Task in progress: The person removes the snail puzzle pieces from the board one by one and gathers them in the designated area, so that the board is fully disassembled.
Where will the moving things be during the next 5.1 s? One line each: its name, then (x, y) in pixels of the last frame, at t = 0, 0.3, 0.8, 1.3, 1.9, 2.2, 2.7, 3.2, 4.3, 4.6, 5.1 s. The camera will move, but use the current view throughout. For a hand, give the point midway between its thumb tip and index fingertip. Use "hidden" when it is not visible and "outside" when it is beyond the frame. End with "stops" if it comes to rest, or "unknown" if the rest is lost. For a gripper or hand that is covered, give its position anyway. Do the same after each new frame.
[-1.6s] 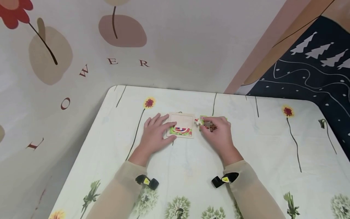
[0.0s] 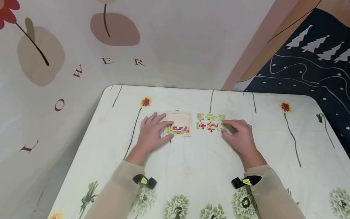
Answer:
green corner puzzle piece: (170, 130) (170, 130) (170, 130) (170, 130) (170, 130) (170, 130) (170, 130) (170, 130) (168, 130) (169, 129) (182, 130)
right hand: (219, 126) (219, 126) (214, 124) (188, 127) (168, 127) (165, 127) (165, 128) (165, 128) (162, 130) (163, 129) (176, 130)

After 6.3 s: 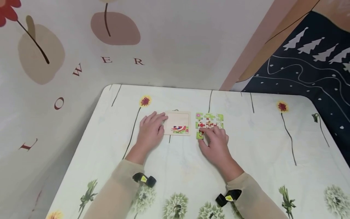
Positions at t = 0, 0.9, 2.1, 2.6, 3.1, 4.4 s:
right hand: (195, 135) (196, 136) (174, 130) (174, 130) (174, 130) (171, 130)

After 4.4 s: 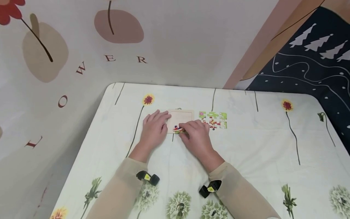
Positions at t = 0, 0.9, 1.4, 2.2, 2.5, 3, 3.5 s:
red and purple striped puzzle piece: (178, 129) (207, 130) (213, 132) (212, 132) (211, 132) (211, 133) hidden
right hand: (175, 129) (204, 130) (210, 132) (211, 132) (211, 132) (202, 132) (187, 132)

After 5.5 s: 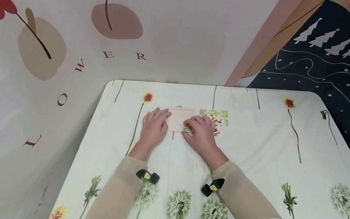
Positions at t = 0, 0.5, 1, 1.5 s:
green and red corner puzzle piece: (187, 127) (189, 126) (191, 127) (214, 127)
right hand: (179, 127) (181, 126) (185, 127) (205, 128)

